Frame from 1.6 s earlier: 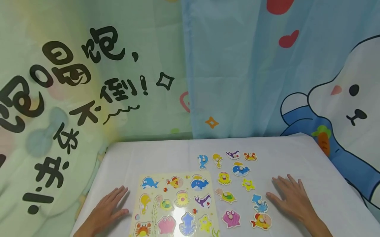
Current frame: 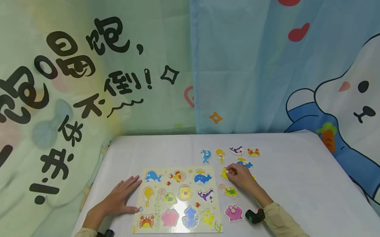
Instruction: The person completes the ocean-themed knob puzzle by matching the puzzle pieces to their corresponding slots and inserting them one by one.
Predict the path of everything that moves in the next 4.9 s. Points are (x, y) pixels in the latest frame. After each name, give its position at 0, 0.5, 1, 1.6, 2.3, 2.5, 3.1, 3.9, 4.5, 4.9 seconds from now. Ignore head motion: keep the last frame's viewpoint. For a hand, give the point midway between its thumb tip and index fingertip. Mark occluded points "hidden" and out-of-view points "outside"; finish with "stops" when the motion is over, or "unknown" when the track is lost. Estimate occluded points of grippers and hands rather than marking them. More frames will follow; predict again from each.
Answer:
yellow octopus puzzle piece: (226, 173) (226, 173) (225, 173) (214, 177) (186, 191) (185, 193) stops
right hand: (233, 170) (233, 169) (232, 169) (219, 173) (197, 187) (194, 188) stops

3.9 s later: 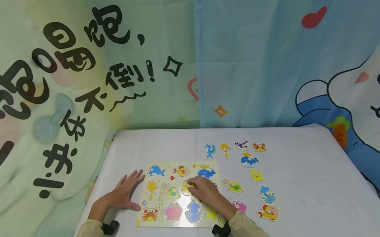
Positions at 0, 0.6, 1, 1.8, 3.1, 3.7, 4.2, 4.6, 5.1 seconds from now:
red crab puzzle piece: (259, 147) (259, 147) (259, 147) (259, 147) (258, 147) (257, 147) (258, 146) (242, 147) (191, 178)
right hand: (195, 183) (196, 183) (197, 182) (206, 174) (265, 146) (264, 146) (265, 145) (249, 147) (201, 177)

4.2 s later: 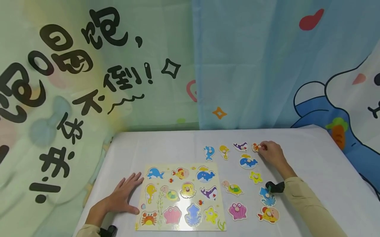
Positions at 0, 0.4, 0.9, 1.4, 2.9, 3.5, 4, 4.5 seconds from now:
red crab puzzle piece: (257, 147) (241, 149) (190, 181) (152, 214) (147, 220) stops
right hand: (264, 146) (248, 149) (200, 179) (165, 208) (156, 215) (157, 217) (157, 216) (154, 221)

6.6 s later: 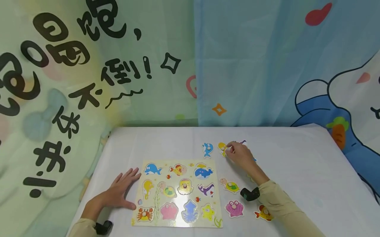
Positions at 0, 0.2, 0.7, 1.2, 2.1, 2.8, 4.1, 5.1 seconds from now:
purple shark puzzle piece: (241, 143) (241, 143) (239, 145) (240, 144) (212, 171) (205, 191) stops
right hand: (232, 149) (236, 143) (247, 142) (246, 145) (221, 171) (214, 192) (213, 191) (222, 185)

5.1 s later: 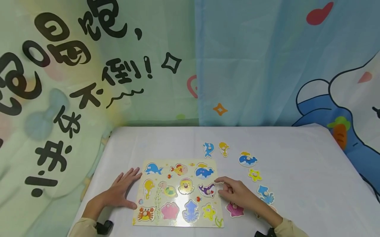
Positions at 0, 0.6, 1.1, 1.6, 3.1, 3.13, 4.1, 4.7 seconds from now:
yellow seahorse puzzle piece: (224, 148) (224, 148) (224, 148) (224, 148) (223, 147) (223, 147) (178, 169) (148, 186)
right hand: (223, 185) (246, 172) (253, 162) (252, 157) (230, 147) (230, 148) (187, 169) (160, 187)

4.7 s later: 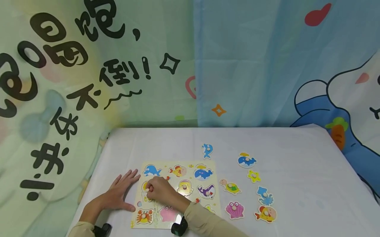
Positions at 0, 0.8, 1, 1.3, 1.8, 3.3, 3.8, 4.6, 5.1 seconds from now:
orange and yellow fish puzzle piece: (267, 214) (267, 214) (267, 214) (267, 214) (267, 214) (267, 214) (265, 213) (240, 192) (186, 173)
right hand: (158, 189) (156, 189) (156, 189) (155, 189) (155, 189) (232, 211) (269, 210) (246, 191) (195, 171)

